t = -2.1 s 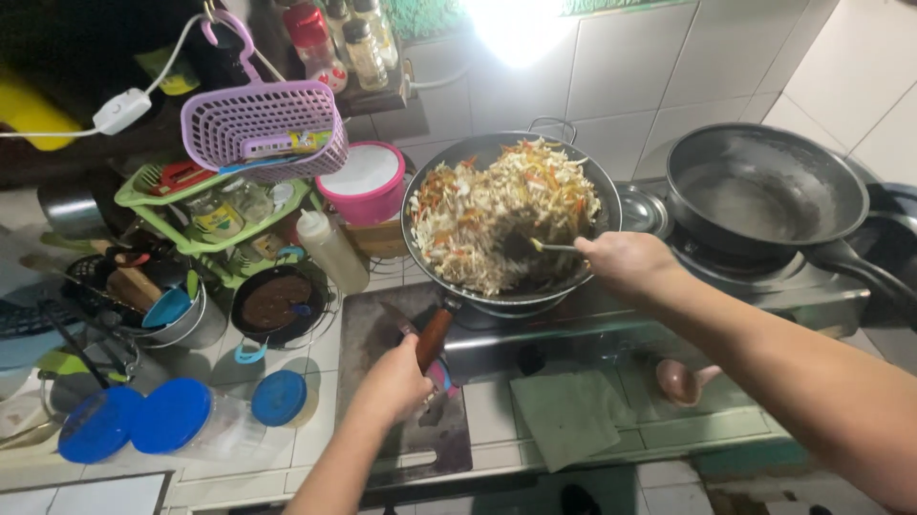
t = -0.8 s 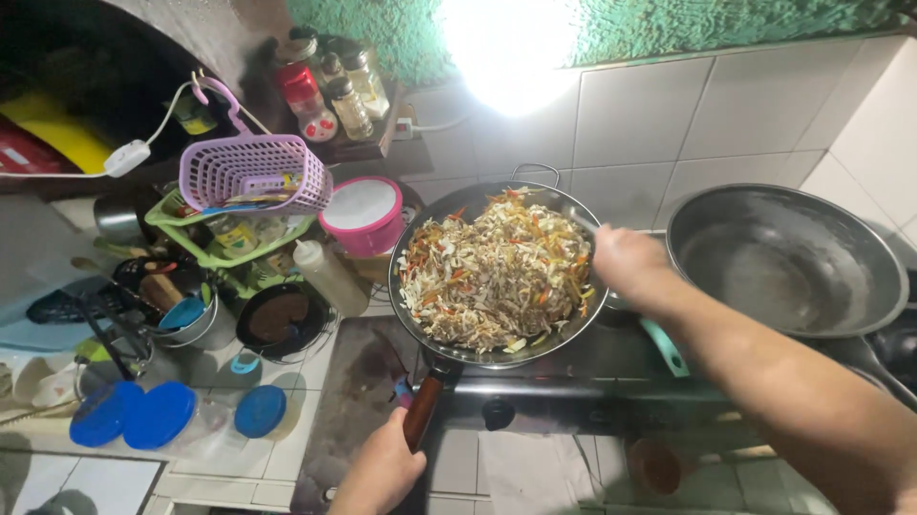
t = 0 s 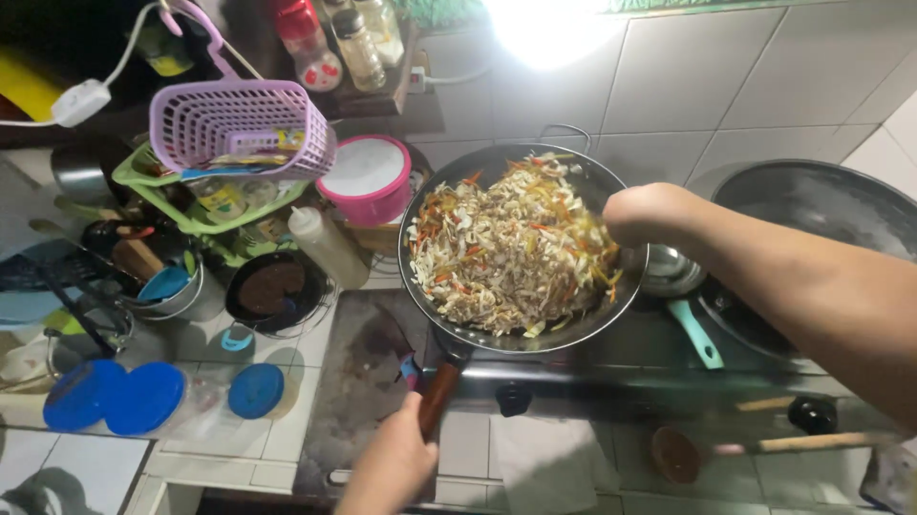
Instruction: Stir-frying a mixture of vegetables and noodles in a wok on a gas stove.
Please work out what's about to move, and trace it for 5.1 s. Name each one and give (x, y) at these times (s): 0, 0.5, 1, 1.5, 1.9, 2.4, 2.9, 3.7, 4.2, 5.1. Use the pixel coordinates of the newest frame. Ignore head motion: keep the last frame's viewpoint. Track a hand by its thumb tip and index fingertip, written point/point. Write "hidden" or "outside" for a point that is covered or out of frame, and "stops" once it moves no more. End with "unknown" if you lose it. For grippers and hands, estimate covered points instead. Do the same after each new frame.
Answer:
wok with wooden handle, filled with stir-fry: (521, 246) (518, 256) (509, 257) (517, 252) (520, 252) (518, 252) (512, 259) (509, 262) (513, 252) (534, 259)
long metal cooking spoon: (605, 232) (595, 228) (584, 249) (601, 240) (584, 227) (579, 223) (533, 303) (562, 317) (606, 261) (543, 170)
left hand: (430, 444)/(420, 406) (403, 434)/(400, 403) (411, 428)/(397, 397) (407, 429)/(406, 401) (404, 432)/(404, 400) (408, 425)/(403, 396) (411, 427)/(404, 393) (408, 428)/(406, 392) (362, 382)/(364, 353) (333, 340)/(338, 336)
right hand: (633, 242)/(636, 209) (632, 258)/(625, 255) (629, 312)/(626, 273) (624, 272)/(623, 272) (606, 232)/(607, 237) (621, 253)/(608, 245) (583, 373)/(572, 323) (610, 370)/(604, 350) (679, 323)/(661, 281) (564, 166)/(564, 169)

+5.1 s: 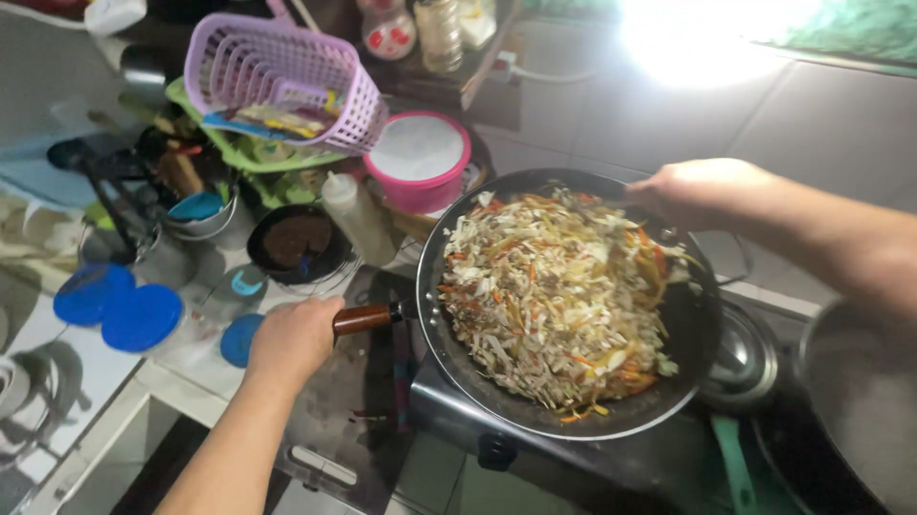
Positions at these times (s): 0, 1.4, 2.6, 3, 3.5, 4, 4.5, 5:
wok with wooden handle, filled with stir-fry: (567, 302) (551, 301) (571, 295) (567, 301) (552, 302) (525, 304) (515, 307) (514, 304)
long metal cooking spoon: (613, 202) (680, 338) (606, 234) (618, 222) (654, 337) (626, 395) (528, 413) (572, 396)
left hand: (326, 321)/(334, 317) (320, 334)/(325, 329) (332, 340)/(341, 329) (328, 345)/(334, 341) (323, 350)/(329, 345) (328, 373)/(336, 355) (351, 428)/(365, 395) (349, 425)/(363, 389)
right hand: (640, 206)/(639, 208) (777, 439)/(745, 375) (631, 242)/(619, 237) (687, 223)/(660, 209) (761, 430)/(788, 406) outside/(672, 485) (558, 484)/(558, 439) (612, 513)/(612, 443)

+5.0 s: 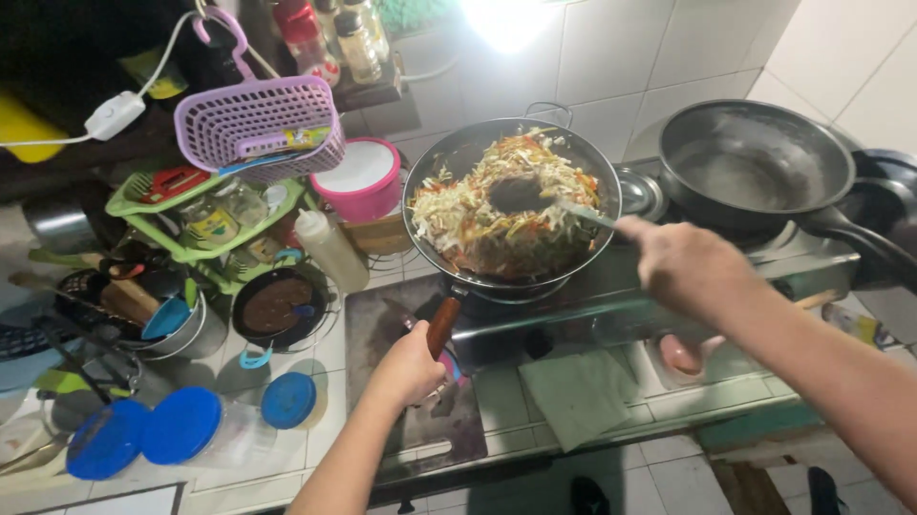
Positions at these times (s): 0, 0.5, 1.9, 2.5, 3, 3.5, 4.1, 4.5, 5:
wok with wooden handle, filled with stir-fry: (512, 202) (522, 207) (512, 214) (518, 212) (519, 209) (521, 215) (523, 221) (520, 218) (519, 212)
long metal cooking spoon: (587, 216) (557, 229) (721, 234) (721, 201) (594, 204) (509, 179) (611, 184) (585, 217) (558, 262)
left hand: (441, 368)/(434, 340) (457, 370)/(447, 342) (454, 378)/(445, 351) (460, 376)/(453, 350) (463, 373)/(450, 349) (445, 376)/(434, 353) (421, 373)/(408, 355) (419, 372)/(407, 353) (429, 373)/(418, 352)
right hand: (653, 258)/(626, 228) (608, 268)/(594, 257) (820, 226)/(795, 226) (827, 220)/(791, 208) (673, 221)/(653, 200) (588, 151)/(585, 143) (724, 170)/(706, 149) (694, 219)/(684, 193) (679, 286)/(646, 252)

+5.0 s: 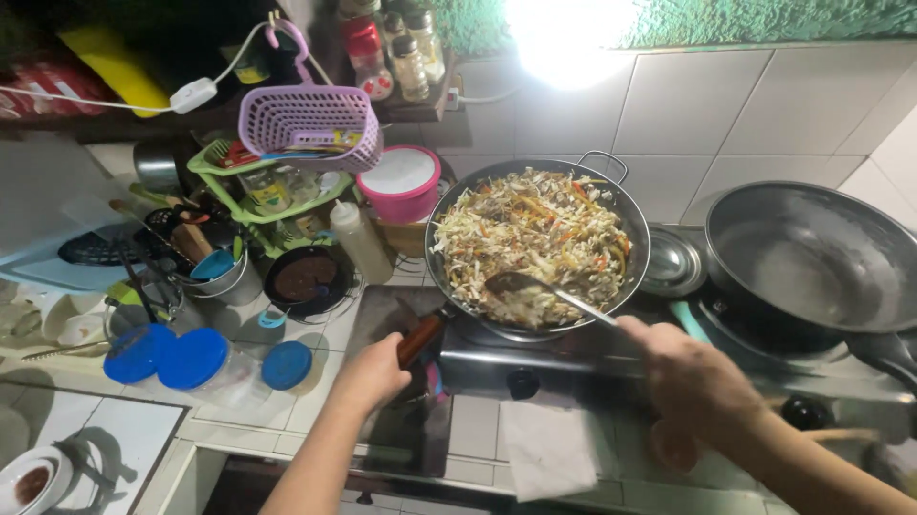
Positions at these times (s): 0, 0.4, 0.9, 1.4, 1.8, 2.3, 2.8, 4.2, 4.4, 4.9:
long metal cooking spoon: (577, 302) (620, 308) (619, 314) (774, 452) (762, 443) (770, 473) stops
left hand: (401, 375)/(398, 353) (409, 381)/(413, 347) (410, 369)/(411, 343) (406, 390)/(392, 351) (431, 427)/(407, 368) (473, 442)/(460, 411) (408, 404)/(395, 380) (421, 385)/(431, 385) (460, 387)/(467, 385) (454, 408)/(458, 405)
right hand: (663, 363)/(638, 318) (656, 378)/(656, 347) (653, 380)/(653, 360) (851, 492)/(832, 487) (834, 453)/(822, 436) (701, 423)/(694, 403) (621, 378)/(600, 366) (653, 416)/(637, 414) (686, 383)/(675, 381) (845, 384)/(884, 357)

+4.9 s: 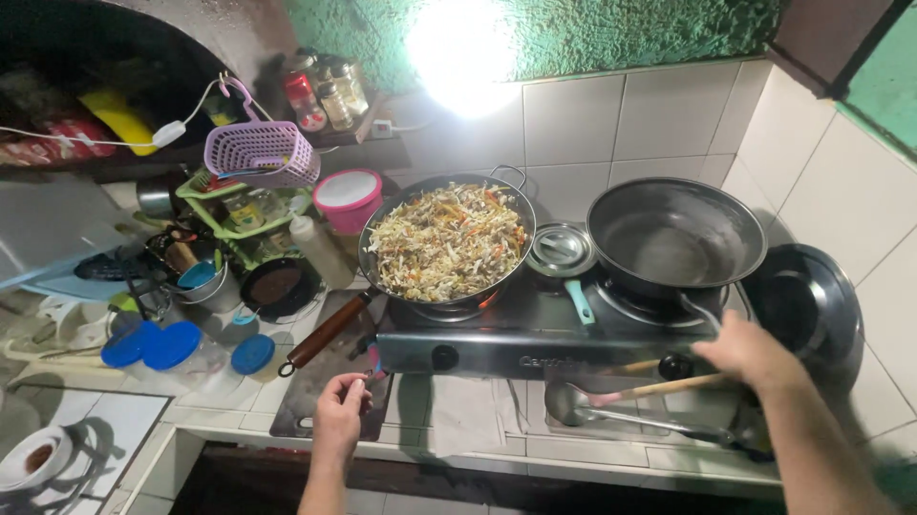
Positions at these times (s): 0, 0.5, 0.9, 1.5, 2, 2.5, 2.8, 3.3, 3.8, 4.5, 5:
left hand: (360, 381)/(366, 379) (335, 347)/(321, 326) (341, 349)/(331, 315) (329, 341)/(336, 327) (334, 342)/(337, 330) (347, 353)/(346, 336) (349, 356)/(346, 341) (347, 357)/(344, 339) (320, 348)/(323, 329) (317, 342)/(323, 332) (325, 346)/(327, 331)
right hand: (690, 345)/(725, 321) (672, 341)/(697, 308) (683, 353)/(708, 329) (695, 359)/(715, 332) (683, 351)/(705, 329) (638, 321)/(657, 297) (572, 329)/(582, 310) (544, 353)/(548, 339) (555, 351)/(553, 349) (552, 339)/(552, 340) (550, 337)/(549, 339)

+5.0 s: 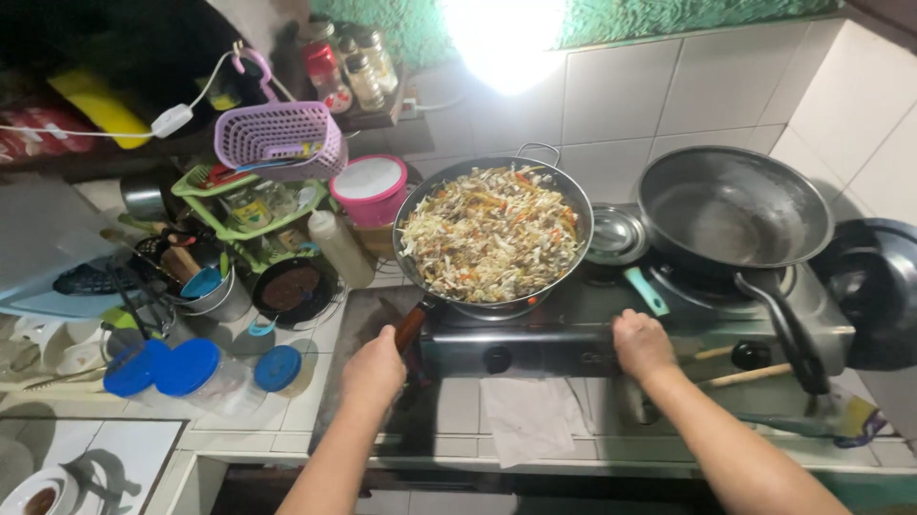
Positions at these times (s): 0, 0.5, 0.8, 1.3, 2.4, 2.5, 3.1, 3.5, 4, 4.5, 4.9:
left hand: (392, 356)/(391, 340) (398, 363)/(395, 345) (409, 370)/(403, 348) (417, 373)/(407, 347) (398, 362)/(395, 348) (396, 362)/(394, 348) (401, 366)/(396, 347) (413, 367)/(408, 350) (436, 372)/(420, 357) (424, 371)/(417, 356) (407, 368)/(403, 355)

